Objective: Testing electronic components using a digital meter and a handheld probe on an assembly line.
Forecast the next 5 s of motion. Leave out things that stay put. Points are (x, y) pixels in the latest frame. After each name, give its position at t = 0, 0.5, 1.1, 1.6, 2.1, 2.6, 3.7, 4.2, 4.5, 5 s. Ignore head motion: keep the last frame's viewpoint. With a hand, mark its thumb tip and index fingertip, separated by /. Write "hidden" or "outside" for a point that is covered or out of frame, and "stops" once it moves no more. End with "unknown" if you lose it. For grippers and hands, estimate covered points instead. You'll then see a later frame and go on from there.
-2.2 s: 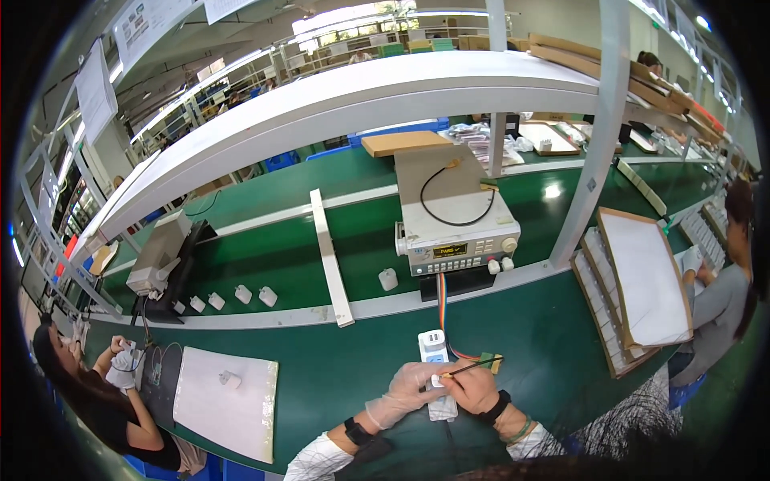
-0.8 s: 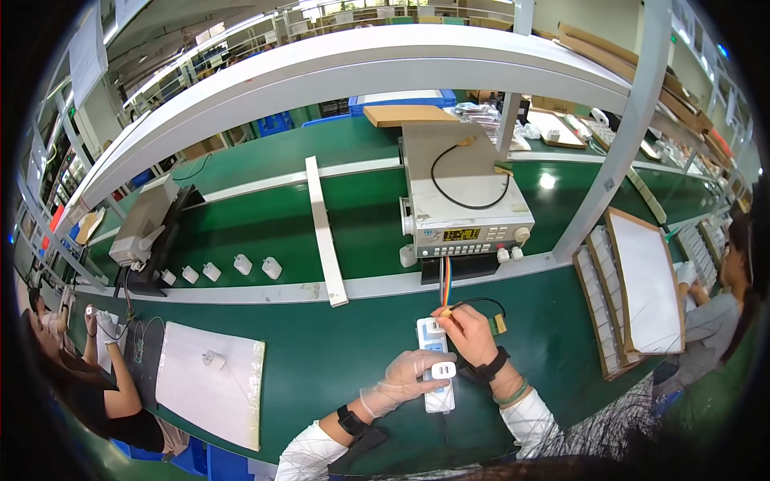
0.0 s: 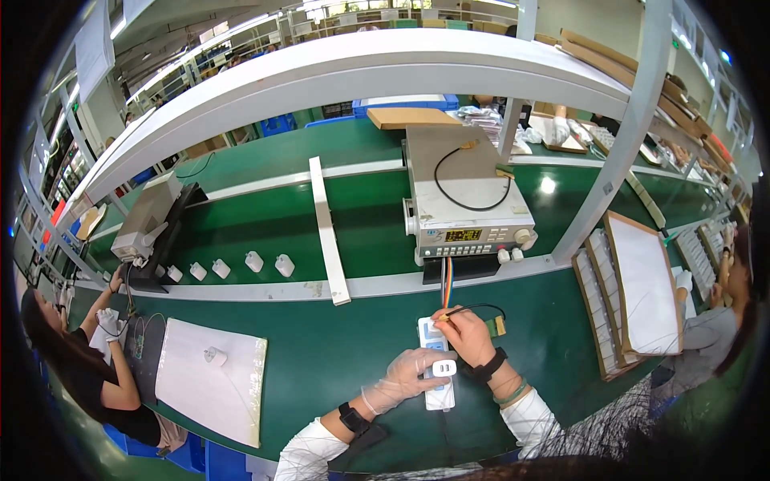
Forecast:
black test cable with yellow plug: (476, 305) (485, 308) (485, 308) (485, 308) (486, 305) (492, 306) (483, 359) stops
white USB charger: (444, 368) (386, 270) (405, 266) stops
white USB charger: (437, 326) (437, 326) (437, 326) (437, 326) (437, 326) (439, 322) (393, 263) (432, 259) stops
white USB charger: (284, 265) (284, 265) (294, 267) (452, 359) (443, 369) stops
white USB charger: (254, 261) (254, 261) (254, 261) (254, 261) (254, 261) (254, 261) (254, 261) (326, 252) (453, 310) (443, 323)
left hand: (447, 379)/(450, 359) (379, 268)/(377, 247) (291, 274)/(291, 266) (441, 367)/(443, 346) (431, 339)/(428, 315) (445, 332)/(444, 312) (367, 260)/(365, 253) (322, 259)/(319, 250) (422, 318)/(425, 295) (435, 336)/(442, 313)
right hand: (437, 324)/(438, 318) (451, 335)/(459, 308) (450, 331)/(451, 314) (454, 330)/(452, 317) (448, 322)/(446, 308) (464, 315)/(454, 315) (438, 371)/(438, 365) stops

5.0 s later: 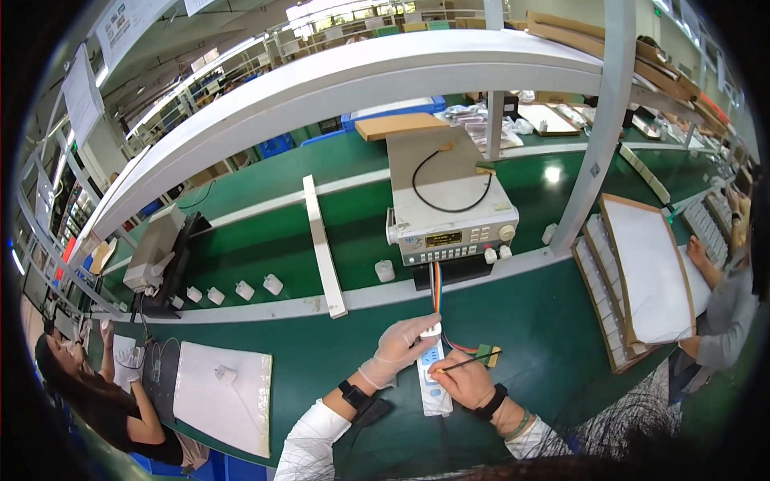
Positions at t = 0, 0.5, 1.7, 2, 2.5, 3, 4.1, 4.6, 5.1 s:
black test cable with yellow plug: (467, 361) (468, 365) (467, 311) (468, 312) (469, 310) (468, 307) (492, 320) (468, 361) (471, 363)
white USB charger: (434, 375) (432, 376) (362, 267) (370, 261) (380, 264) (380, 264) (380, 264) (380, 264) hidden
white USB charger: (430, 328) (426, 331) (426, 331) (426, 331) (426, 331) (426, 331) (428, 328) (383, 300) (364, 263)
white USB charger: (273, 284) (273, 284) (273, 284) (273, 284) (304, 276) (429, 366) (434, 374) stops
left hand: (433, 340)/(437, 317) (443, 390)/(454, 365) (370, 268)/(367, 250) (364, 267)/(365, 256) (309, 285)/(311, 271) (428, 373)/(430, 347) (440, 340)/(439, 322) (411, 306)/(405, 283) (340, 262)/(341, 258)
right hand: (433, 376)/(433, 370) (441, 372)/(438, 370) (429, 328)/(428, 326) (431, 327)/(431, 325) (428, 326)/(429, 322) (429, 325)/(430, 324) (460, 332)/(455, 328) (438, 374)/(436, 369) (439, 378)/(438, 371)

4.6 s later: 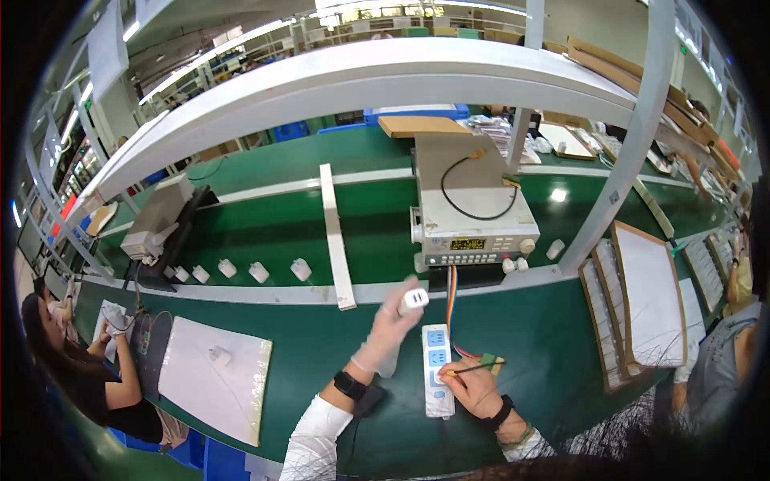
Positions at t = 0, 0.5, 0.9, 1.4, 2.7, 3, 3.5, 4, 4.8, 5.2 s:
black test cable with yellow plug: (474, 368) (476, 370) (471, 368) (472, 365) (478, 319) (476, 320) (476, 319) (478, 315) (478, 316) (483, 319)
white USB charger: (415, 299) (414, 259) stops
white USB charger: (440, 378) (440, 378) (440, 378) (440, 378) (422, 353) (384, 264) (405, 266) stops
white USB charger: (301, 269) (301, 269) (331, 268) (451, 332) (433, 334) (433, 334) (433, 334) (433, 334) (440, 333) (440, 334)
white USB charger: (259, 272) (259, 272) (259, 272) (259, 272) (259, 272) (259, 272) (285, 269) (439, 356) (444, 378) (444, 378)
left hand: (422, 309)/(419, 285) (349, 256)/(350, 253) (319, 275)/(319, 263) (437, 337)/(435, 319) (433, 363)/(436, 336) (378, 270)/(378, 257) (294, 281)/(291, 277) (433, 365)/(432, 345) (435, 341)/(434, 312) (448, 345)/(450, 319)
right hand: (443, 378)/(442, 373) (443, 382)/(443, 376) (440, 380)/(439, 372) (440, 379)/(439, 370) (441, 330)/(441, 326) (436, 333)/(437, 329) (434, 334)/(435, 327) (437, 329)/(437, 323) (437, 330)/(436, 323) (450, 332)/(448, 327)

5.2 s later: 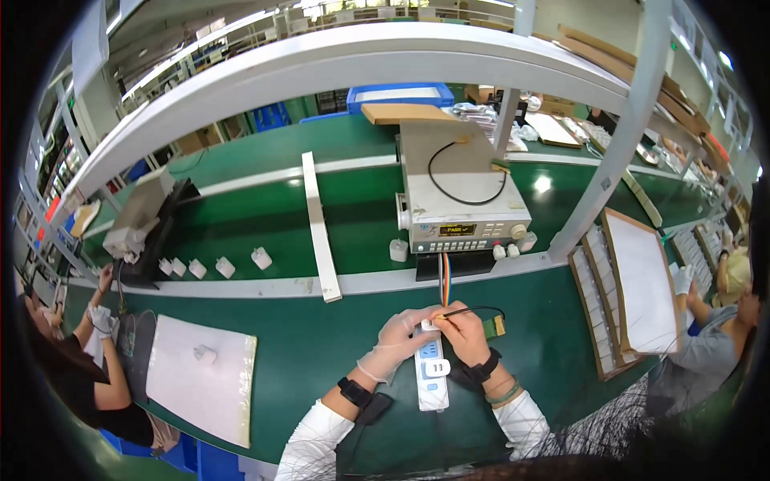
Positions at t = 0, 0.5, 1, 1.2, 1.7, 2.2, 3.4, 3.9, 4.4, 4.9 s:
black test cable with yellow plug: (473, 308) (481, 353) (469, 357) (464, 359) (470, 357) (462, 356) (469, 306) (470, 312) (466, 306) (468, 303)
white USB charger: (430, 325) (424, 324) (380, 254) (374, 257) (408, 251) stops
white USB charger: (437, 368) (437, 368) (437, 368) (437, 368) (437, 368) (437, 368) (421, 356) (381, 260) stops
white USB charger: (261, 257) (261, 257) (261, 257) (261, 257) (303, 255) (434, 314) (426, 324) stops
white USB charger: (225, 267) (225, 267) (225, 267) (225, 267) (225, 267) (225, 267) (225, 267) (225, 267) (301, 266) (429, 362)
left hand: (437, 335)/(438, 309) (438, 333)/(440, 310) (384, 260)/(379, 234) (367, 263)/(365, 248) (297, 262)/(298, 257) (421, 326)/(419, 308) (429, 366)/(433, 339) (347, 252)/(350, 240) (301, 278)/(301, 265) (428, 373)/(427, 357)
right hand: (440, 322)/(437, 317) (452, 363)/(448, 359) (438, 372)/(436, 363) (431, 378)/(429, 369) (437, 373)/(435, 364) (427, 376)/(425, 362) (429, 324)/(428, 316) (431, 330)/(429, 323) (426, 325)/(426, 321) (424, 324)/(420, 311)

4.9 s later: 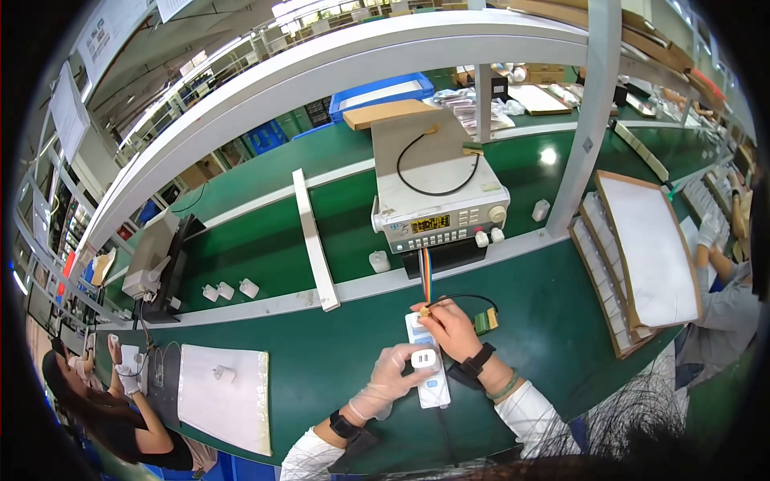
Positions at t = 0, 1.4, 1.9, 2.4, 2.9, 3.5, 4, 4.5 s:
black test cable with yellow plug: (464, 295) (465, 347) (467, 346) (462, 347) (465, 345) (476, 343) (462, 298) (466, 300)
white USB charger: (419, 321) (385, 283) (369, 262) stops
white USB charger: (423, 358) (430, 366) (430, 366) (430, 366) (430, 366) (431, 365) (415, 357) (360, 257)
white USB charger: (248, 287) (248, 287) (248, 287) (338, 289) (422, 318) stops
left hand: (432, 369)/(430, 353) (396, 287)/(390, 262) (303, 265)/(305, 258) (353, 300)/(348, 280) (425, 328)/(422, 309) (439, 374)/(441, 349) (434, 367)/(434, 340) (349, 262)/(350, 250)
right hand: (421, 321)/(417, 308) (436, 366)/(434, 358) (436, 367)/(435, 358) (429, 369)/(427, 358) (429, 369)/(426, 358) (439, 355)/(436, 345) (426, 319)/(425, 314) (429, 322)/(428, 317)

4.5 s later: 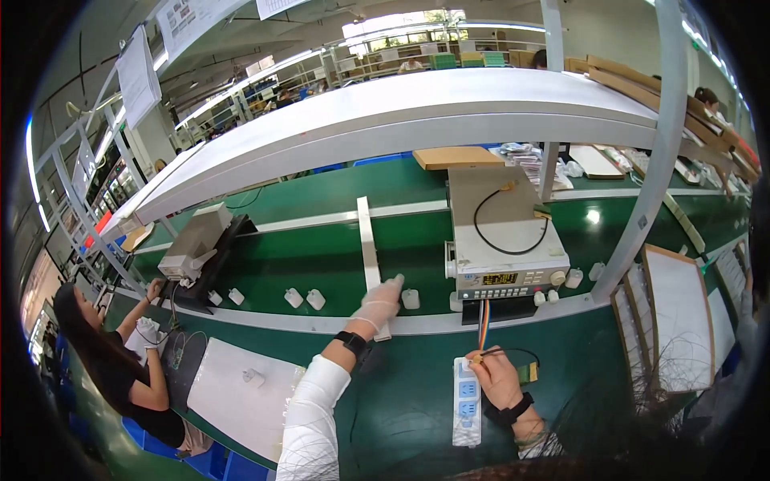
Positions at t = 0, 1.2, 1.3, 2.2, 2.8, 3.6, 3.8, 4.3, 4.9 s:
black test cable with yellow plug: (510, 350) (508, 346) (510, 345) (504, 391) (505, 395) (503, 392) (501, 393) (503, 392) (508, 350)
white USB charger: (467, 367) (467, 367) (467, 367) (468, 361) (441, 300) stops
white USB charger: (315, 298) (474, 403) (475, 405) (467, 407) (467, 407) (467, 407) (467, 407) (468, 406) (464, 400)
white USB charger: (294, 297) (294, 297) (294, 297) (294, 297) (294, 297) (467, 351) (466, 361) stops
left hand: (401, 296)/(404, 285) (469, 415)/(470, 395) (471, 410)/(473, 391) (469, 374)/(470, 353) (384, 291)/(392, 281) (463, 363)/(464, 347) (466, 373)/(465, 355) (467, 421)/(479, 398) (463, 410)/(470, 388)
right hand: (473, 366)/(473, 361) (465, 363)/(465, 353) (465, 364)/(465, 354) (473, 408)/(471, 401) (471, 412)/(470, 401) (465, 412)/(465, 399) (463, 412)/(464, 400) (466, 410)/(465, 399) (471, 367)/(470, 359)

